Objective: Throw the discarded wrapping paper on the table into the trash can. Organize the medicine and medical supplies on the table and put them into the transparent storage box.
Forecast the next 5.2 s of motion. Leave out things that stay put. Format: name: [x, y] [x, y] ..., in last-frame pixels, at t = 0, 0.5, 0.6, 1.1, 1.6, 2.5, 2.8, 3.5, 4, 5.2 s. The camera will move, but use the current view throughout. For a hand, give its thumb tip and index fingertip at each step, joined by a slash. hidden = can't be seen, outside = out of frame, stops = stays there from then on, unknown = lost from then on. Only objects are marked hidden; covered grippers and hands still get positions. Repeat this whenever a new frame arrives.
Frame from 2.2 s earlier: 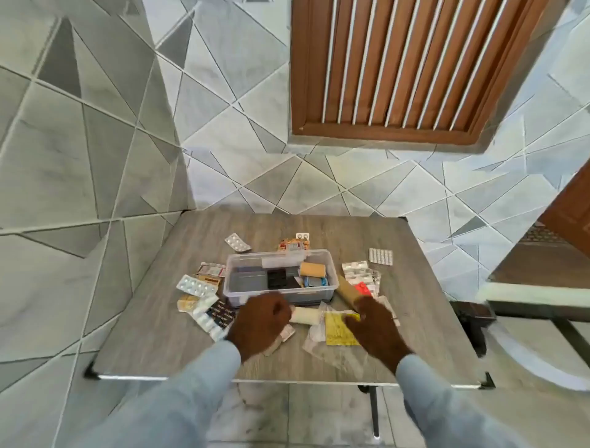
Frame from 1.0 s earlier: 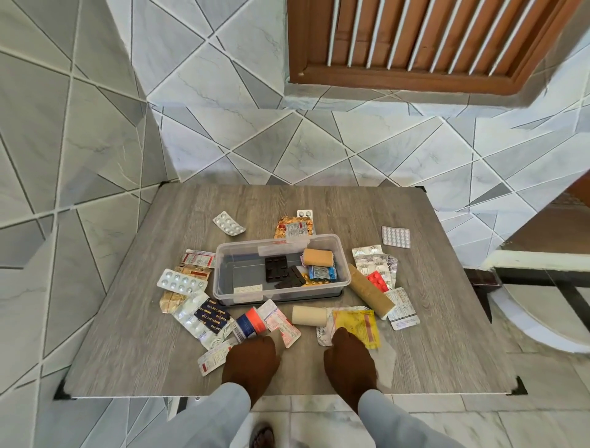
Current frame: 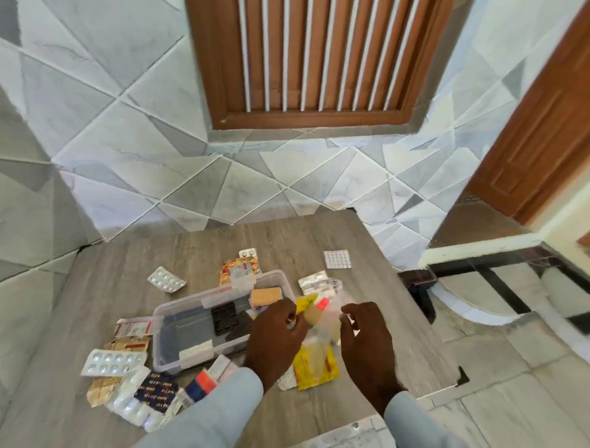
clear plastic zip bag: [324, 334] [497, 335] [533, 334] [564, 285] [511, 246] [425, 280] [414, 289] hidden hidden hidden
small yellow wrapper: [305, 304] [468, 294] [497, 295] [524, 282] [465, 251] [405, 293] [401, 297] hidden hidden hidden
left hand: [304, 312]/[298, 317] [468, 298]/[470, 305] [511, 302]/[500, 314] [522, 276]/[511, 282] [459, 257]/[469, 253] [415, 296]/[407, 297] [412, 299]/[402, 300] [407, 242]/[410, 245] [425, 198]/[423, 194] outside/[166, 429]
right hand: [345, 317]/[341, 310] [494, 313]/[497, 319] [527, 314]/[530, 320] [557, 286]/[551, 291] [525, 258]/[516, 256] [431, 286]/[432, 288] [419, 296]/[421, 297] [410, 242]/[408, 243] [448, 193]/[441, 186] [298, 374]/[287, 340]

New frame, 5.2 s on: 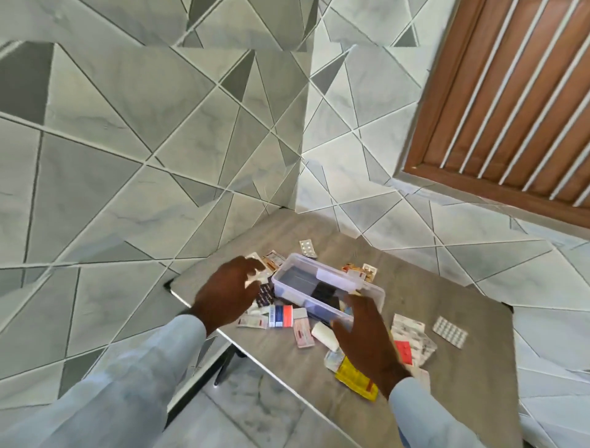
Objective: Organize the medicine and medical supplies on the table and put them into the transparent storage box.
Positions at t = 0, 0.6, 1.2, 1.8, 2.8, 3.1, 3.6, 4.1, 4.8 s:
blue, red and white tape roll: [281, 316] [283, 315] [301, 266] [303, 273] [298, 268] stops
short cream bandage roll: [324, 336] [320, 332] [327, 285] [312, 279] stops
long tan bandage roll: [390, 353] [390, 353] [390, 353] [390, 353] [403, 343] [377, 298] [295, 284] [306, 282] [302, 281]
yellow packet with silver strip: [353, 375] [353, 375] [353, 375] [353, 375] [353, 375] [353, 375] [353, 375] [353, 375] [335, 373]
left hand: [257, 283]/[263, 269] [277, 327]/[284, 306] [292, 268]/[311, 249] [288, 276]/[295, 269] [356, 304]/[363, 304] [319, 261]/[326, 261] [286, 269]/[291, 274] [305, 270]/[302, 274] [303, 339]/[307, 314]
right hand: [334, 319]/[344, 302] [328, 339]/[331, 324] [316, 283]/[332, 282] [314, 283]/[320, 283] [401, 351]/[412, 354] [383, 315]/[392, 304] [303, 284]/[303, 286] [343, 296]/[341, 289] [335, 367]/[363, 375]

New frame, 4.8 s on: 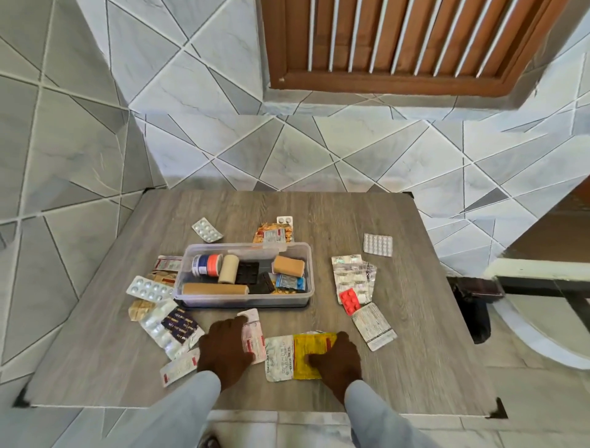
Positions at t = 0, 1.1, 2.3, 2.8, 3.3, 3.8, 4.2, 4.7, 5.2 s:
pink and white medicine strip: [252, 335] [262, 260] hidden hidden hidden hidden hidden hidden hidden
yellow packet with silver strip: [304, 357] [318, 275] [262, 258] stops
bunch of silver foil medicine strips: [353, 275] [353, 275] [353, 275] [357, 265] [271, 265] [269, 272] stops
grey printed medicine strip: [374, 326] [374, 326] [374, 326] [374, 326] [374, 326] [374, 326] [365, 319] [386, 306] [379, 285]
small silver capsule blister pack: hidden hidden hidden hidden [359, 258] [359, 258] [359, 258] [366, 262] [352, 283]
left hand: [256, 350]/[245, 316] [239, 247]/[250, 243] [349, 267]/[358, 241] [349, 257]/[350, 242] [259, 262]/[247, 259] [244, 269]/[252, 256] [324, 264]/[328, 261] [369, 270]/[372, 238] [350, 281]/[349, 259]
right hand: [303, 356]/[330, 340] [321, 268]/[320, 259] [359, 288]/[385, 285] [363, 272]/[365, 268] [279, 251]/[279, 243] [283, 260]/[284, 249] [351, 330]/[377, 303] [390, 303]/[394, 301] [386, 280]/[383, 280]

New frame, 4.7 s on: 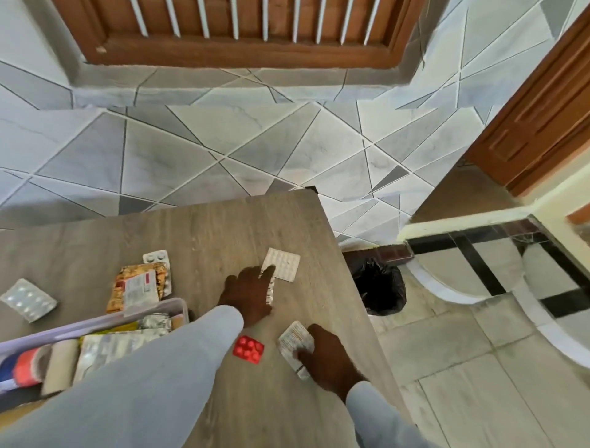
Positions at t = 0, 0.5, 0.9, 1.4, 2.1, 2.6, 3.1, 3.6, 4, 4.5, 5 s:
grey printed medicine strip: [296, 347] [285, 324] [230, 324] [148, 355] [152, 358] [152, 358] [152, 358] hidden hidden hidden hidden
small silver capsule blister pack: [270, 292] [256, 323] [170, 327] [115, 379] [117, 379] [117, 379] [117, 379] [117, 379] hidden hidden hidden
white blister pack of many small pills: [282, 264] [282, 264] [282, 264] [282, 264] [276, 262] [246, 282] [175, 320] [163, 355] [160, 353] [166, 359] [166, 359]
orange foil strip with white strip: [137, 288] [137, 288] [137, 288] [137, 288] [149, 279] [157, 274] [83, 317] [83, 365] [88, 368] [86, 360] [86, 360]
small silver strip with red stripe: hidden hidden hidden hidden hidden hidden hidden [106, 293] [106, 293] [106, 293] [134, 279]
left hand: [272, 307]/[272, 263] [249, 330]/[246, 297] [148, 315]/[162, 298] [86, 359]/[110, 334] [161, 287]/[128, 272] [149, 273]/[134, 261] [71, 316]/[66, 293] [76, 363]/[60, 322] [96, 380]/[79, 333] [114, 376]/[113, 336] [130, 288]/[117, 270]
right hand: [298, 348]/[303, 343] [290, 321]/[287, 320] [232, 331]/[232, 317] [156, 361]/[161, 344] [275, 272]/[284, 243] [250, 266]/[250, 265] [173, 310]/[176, 302] [151, 365]/[168, 345] [147, 376]/[153, 347] [225, 373]/[224, 354] [243, 347]/[237, 331]

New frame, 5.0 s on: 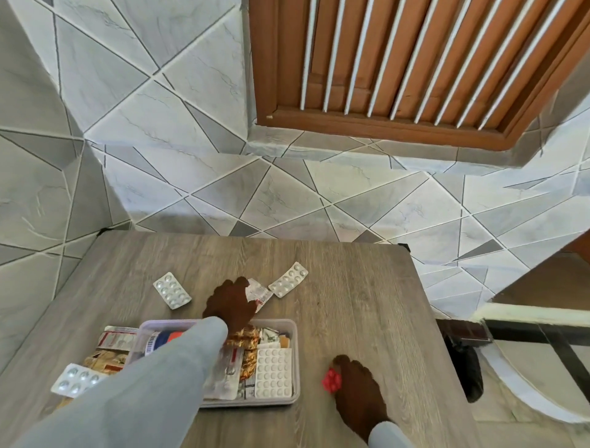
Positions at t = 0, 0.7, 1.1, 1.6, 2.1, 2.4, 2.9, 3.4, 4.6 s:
red blister pack: [332, 380] [278, 290] [281, 303] [278, 356] [274, 343] [275, 347] [276, 354] [276, 354] hidden
small silver strip with red stripe: [258, 293] [241, 280] [249, 323] [258, 356] [258, 361] [249, 367] [265, 353] [265, 353] hidden
narrow silver blister pack of round pills: [288, 279] [298, 267] hidden hidden hidden hidden [290, 360] [290, 360] hidden
dark blue strip with silver blister packs: [95, 428] [95, 428] [95, 428] [95, 428] [95, 428] [95, 428] [95, 428] [99, 440] [251, 350]
left hand: [257, 300]/[247, 283] [246, 293]/[236, 259] [248, 344]/[248, 299] [246, 381]/[252, 342] [246, 381]/[250, 352] [235, 362]/[240, 345] [113, 375]/[111, 362] [56, 438]/[43, 425] [184, 359]/[193, 331]
right hand: [339, 382]/[332, 365] [280, 288]/[272, 269] [287, 299]/[288, 287] [279, 367]/[278, 340] [282, 377]/[273, 359] [261, 365]/[263, 349] [191, 377]/[193, 357] outside/[102, 415] [222, 359]/[238, 353]

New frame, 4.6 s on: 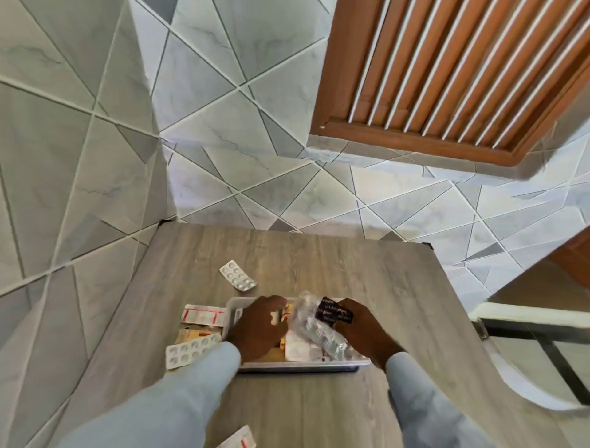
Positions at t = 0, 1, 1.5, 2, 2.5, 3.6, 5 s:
silver blister pack with gold foil strips: [193, 350] [193, 350] [187, 354] [185, 369] [166, 335] [273, 315] [259, 325]
left hand: [286, 324]/[286, 303] [204, 322]/[193, 310] [186, 354]/[173, 333] [183, 360]/[181, 347] [168, 326]/[175, 316] [266, 347]/[271, 312] [227, 312]/[224, 315]
right hand: [323, 322]/[331, 319] [281, 301]/[278, 289] [201, 342]/[197, 329] [194, 361]/[194, 346] [169, 352]/[179, 294] [283, 317]/[294, 312] [274, 322]/[267, 302]

